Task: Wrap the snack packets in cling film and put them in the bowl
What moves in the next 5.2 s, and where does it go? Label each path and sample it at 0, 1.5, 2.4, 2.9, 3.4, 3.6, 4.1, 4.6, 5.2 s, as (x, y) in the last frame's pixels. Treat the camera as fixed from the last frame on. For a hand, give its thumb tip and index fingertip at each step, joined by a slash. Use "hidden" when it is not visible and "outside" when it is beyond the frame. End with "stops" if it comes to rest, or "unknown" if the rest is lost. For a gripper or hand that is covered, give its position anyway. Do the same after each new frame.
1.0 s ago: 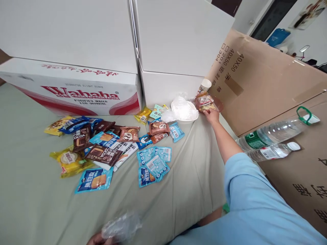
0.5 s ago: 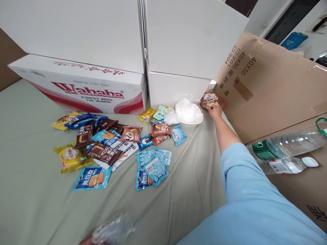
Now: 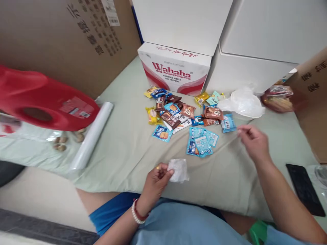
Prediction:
clear cling film sheet: (178, 170) (181, 174) (167, 170) (166, 168) (173, 184) (178, 180) (169, 177) (165, 168) (165, 171)
left hand: (176, 168)/(170, 174) (175, 172)/(172, 168) (164, 163)/(170, 163) (157, 155)/(159, 155) (165, 169)/(166, 169) (162, 173)/(170, 180) (158, 162)/(164, 173) (143, 152)/(155, 156) (134, 152)/(150, 146)
right hand: (239, 130)/(238, 128) (188, 171)/(192, 172) (174, 177)/(169, 177) (178, 194)/(174, 189) (184, 168)/(188, 170) (194, 153)/(198, 152) (182, 163)/(183, 155) (186, 161)/(188, 160) (185, 160)/(187, 157)

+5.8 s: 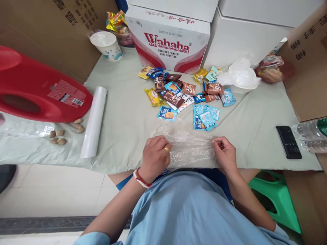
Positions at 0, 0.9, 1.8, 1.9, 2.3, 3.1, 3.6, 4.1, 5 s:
clear cling film sheet: (189, 146) (190, 146) (183, 149) (183, 149) (183, 149) (183, 149) (183, 149) (183, 149) (178, 148)
dark brown snack packets: (172, 99) (172, 99) (159, 86) (160, 88) (163, 76) (175, 135) (181, 133) (182, 133) (179, 139)
left hand: (164, 146)/(170, 145) (172, 141)/(170, 128) unknown
right hand: (213, 141)/(214, 143) (216, 128)/(217, 128) (153, 84)/(163, 75) (154, 88)/(161, 76) (168, 76)/(169, 73) (178, 142)/(172, 130) (183, 139)/(179, 127) (187, 138)/(183, 128) (196, 169)/(190, 161)

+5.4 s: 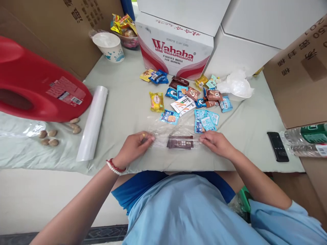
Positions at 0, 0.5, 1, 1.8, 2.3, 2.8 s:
clear cling film sheet: (176, 138) (182, 136) (175, 136) (186, 140) (175, 137) (174, 139)
dark brown snack packets: (180, 142) (182, 140) (175, 137) (187, 140) (175, 137) (172, 140)
left hand: (154, 138)/(153, 142) (171, 143)/(176, 137) (164, 142)/(169, 143) (181, 142)/(186, 141) (180, 149)/(185, 144) (175, 140)/(174, 138)
right hand: (200, 139)/(199, 142) (180, 122)/(181, 115) (180, 146)/(170, 142) (192, 141)/(187, 137) (185, 133)/(182, 135) (181, 137)/(176, 136)

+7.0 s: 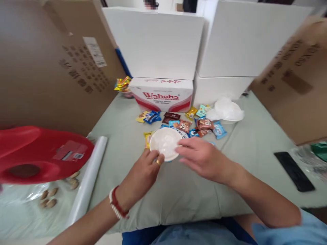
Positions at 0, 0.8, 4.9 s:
white paper bowl with blue pattern: (166, 144) (173, 167) (197, 179)
crumpled piece of plastic film: (168, 146) (238, 102) (233, 104)
left hand: (157, 161)/(165, 163) (171, 182)/(173, 180) (193, 199)/(197, 195)
right hand: (182, 160)/(172, 157) (244, 101)/(243, 96) (237, 105)/(232, 107)

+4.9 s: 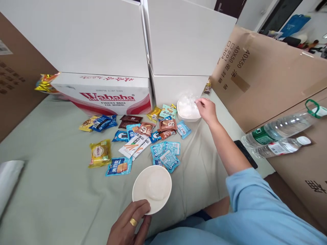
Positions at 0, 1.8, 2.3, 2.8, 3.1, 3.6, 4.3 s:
white paper bowl with blue pattern: hidden hidden hidden (215, 117) (185, 151) (180, 160) (165, 163)
crumpled piece of plastic film: hidden hidden hidden (210, 114) (189, 152) (188, 126) (187, 104)
left hand: (146, 215)/(151, 209) (98, 159)/(97, 162) unknown
right hand: (193, 103)/(190, 105) (216, 153)/(212, 151) (207, 87)/(207, 88) (216, 132)/(209, 125) (196, 175)/(183, 168) (178, 166)/(173, 159) (192, 108)/(189, 109)

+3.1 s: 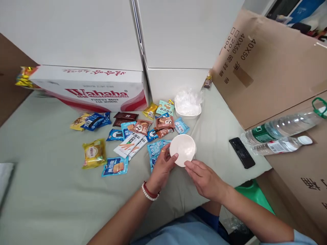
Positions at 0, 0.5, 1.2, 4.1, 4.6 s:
white paper bowl with blue pattern: (182, 150) (178, 158) (163, 162) hidden (207, 77)
pink bowl of yellow snack packets: (27, 78) (27, 78) (27, 78) (6, 78) outside
crumpled piece of plastic film: (186, 152) (185, 125) (185, 100) hidden hidden
left hand: (179, 153)/(172, 142) (176, 165)/(162, 148) (153, 160)/(147, 150) (56, 96)/(51, 89) (24, 154)/(22, 159)
right hand: (193, 175)/(180, 169) (175, 166)/(170, 159) (191, 104)/(188, 105) unknown

